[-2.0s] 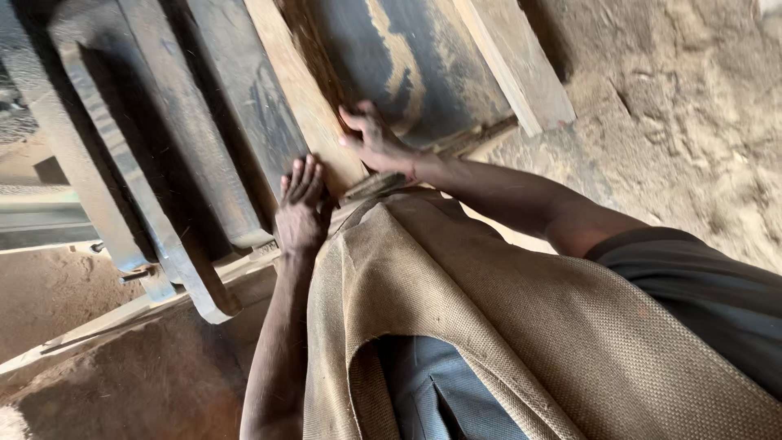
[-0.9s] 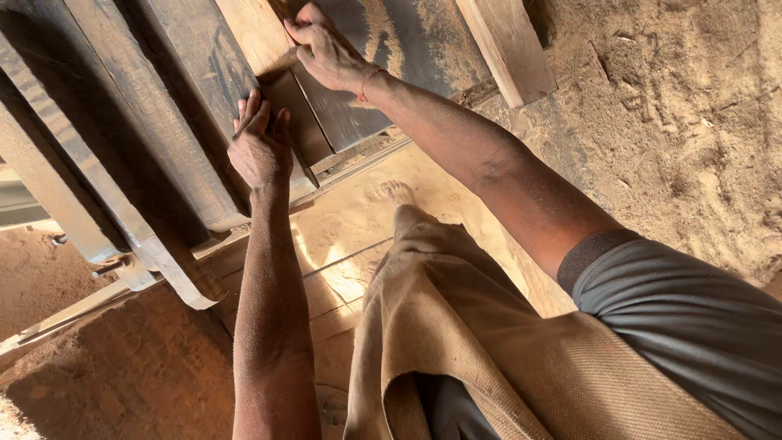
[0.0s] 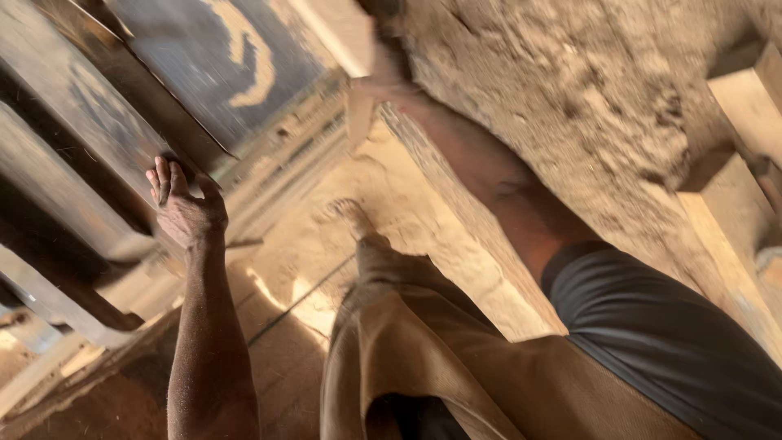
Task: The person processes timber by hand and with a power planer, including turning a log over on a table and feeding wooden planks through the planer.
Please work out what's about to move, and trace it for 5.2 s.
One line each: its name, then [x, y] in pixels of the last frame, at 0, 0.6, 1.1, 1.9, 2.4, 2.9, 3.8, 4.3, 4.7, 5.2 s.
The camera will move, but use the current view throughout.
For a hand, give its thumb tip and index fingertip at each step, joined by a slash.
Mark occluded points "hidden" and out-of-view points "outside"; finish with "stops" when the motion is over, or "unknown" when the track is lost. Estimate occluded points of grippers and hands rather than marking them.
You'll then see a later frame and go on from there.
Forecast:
long pale wooden plank: [340, 31] [384, 174] [346, 222] [339, 226] [292, 215] [272, 193] [243, 122] [235, 97] [202, 87] [161, 51]
left hand: [189, 170]/[181, 154] [414, 262]/[417, 249] [400, 324]/[410, 316] [379, 307]/[388, 295] [340, 292]/[350, 279] [319, 275]/[332, 265] [289, 195]/[307, 191] [292, 180]/[264, 167] [281, 183]/[237, 148] [222, 114]/[182, 88]
right hand: [349, 71]/[359, 20] [430, 311]/[444, 267] [427, 335]/[422, 311] [407, 309]/[395, 292] [362, 306]/[352, 281] [340, 288]/[336, 270] [316, 203]/[312, 185] [308, 161]/[309, 162] [245, 102]/[254, 93] [234, 86]/[240, 76]

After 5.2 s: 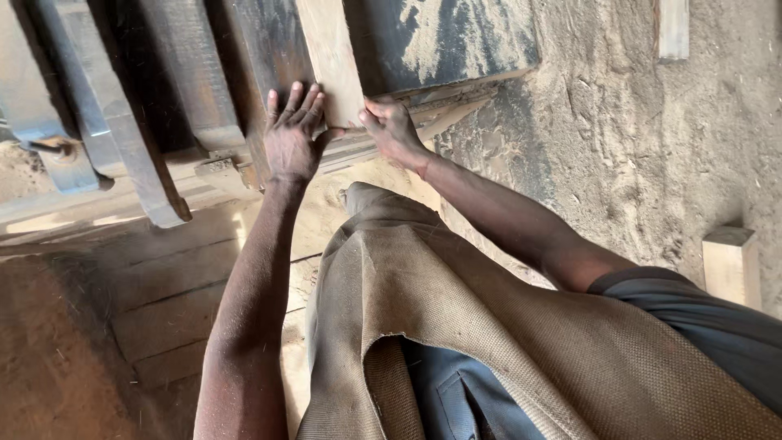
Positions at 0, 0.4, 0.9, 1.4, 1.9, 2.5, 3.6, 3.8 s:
long pale wooden plank: [331, 61] [316, 24] outside outside hidden hidden hidden hidden
left hand: [344, 133]/[319, 95] [317, 72]/[309, 61] [301, 62]/[294, 49] [335, 68]/[330, 54] [406, 117]/[405, 103] [365, 197]/[356, 183] [238, 295]/[236, 291] [178, 292]/[180, 285]
right hand: [360, 112]/[362, 104] [342, 65]/[340, 65] [324, 10]/[324, 4] [387, 59]/[386, 48] [389, 310]/[389, 304] [379, 356]/[379, 351] [347, 335]/[352, 327] [301, 346]/[311, 336]

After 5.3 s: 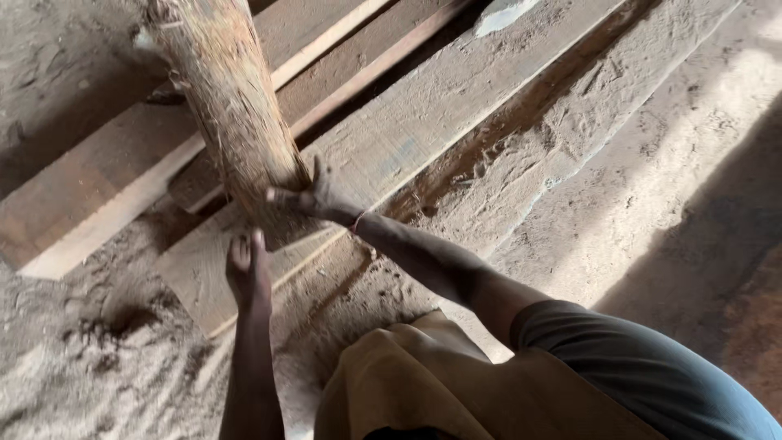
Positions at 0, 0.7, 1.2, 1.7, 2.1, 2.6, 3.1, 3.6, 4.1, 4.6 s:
short rough log: [230, 104] [325, 19] [241, 74] outside hidden hidden hidden hidden hidden hidden
left hand: [257, 235]/[244, 239] [292, 105]/[306, 125] [223, 220]/[265, 215] [447, 131]/[479, 138] outside unknown
right hand: [277, 193]/[320, 156] [306, 136]/[347, 120] [343, 225]/[394, 187] [461, 164]/[561, 126] outside unknown

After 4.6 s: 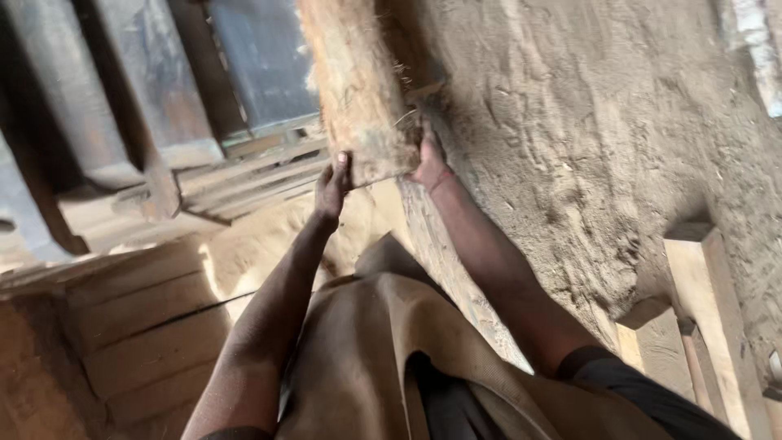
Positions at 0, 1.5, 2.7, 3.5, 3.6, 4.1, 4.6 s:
short rough log: [357, 79] [419, 153] [419, 153] [369, 119] [365, 124] [321, 188] [410, 123]
wide metal guide plate: [156, 86] [257, 188] [289, 270] stops
narrow metal guide plate: [73, 98] [153, 221] [65, 173] stops
left hand: [342, 156]/[347, 153] [211, 344]/[229, 332] [242, 287]/[265, 296] [347, 202]/[346, 219] [325, 214]/[317, 214] [284, 279]/[306, 262] [279, 292]/[298, 270]
right hand: [427, 109]/[398, 119] [310, 252]/[304, 250] [738, 370]/[756, 259] [437, 202]/[421, 202] [432, 233]/[433, 218] [383, 343]/[389, 310] [586, 250]/[600, 204]

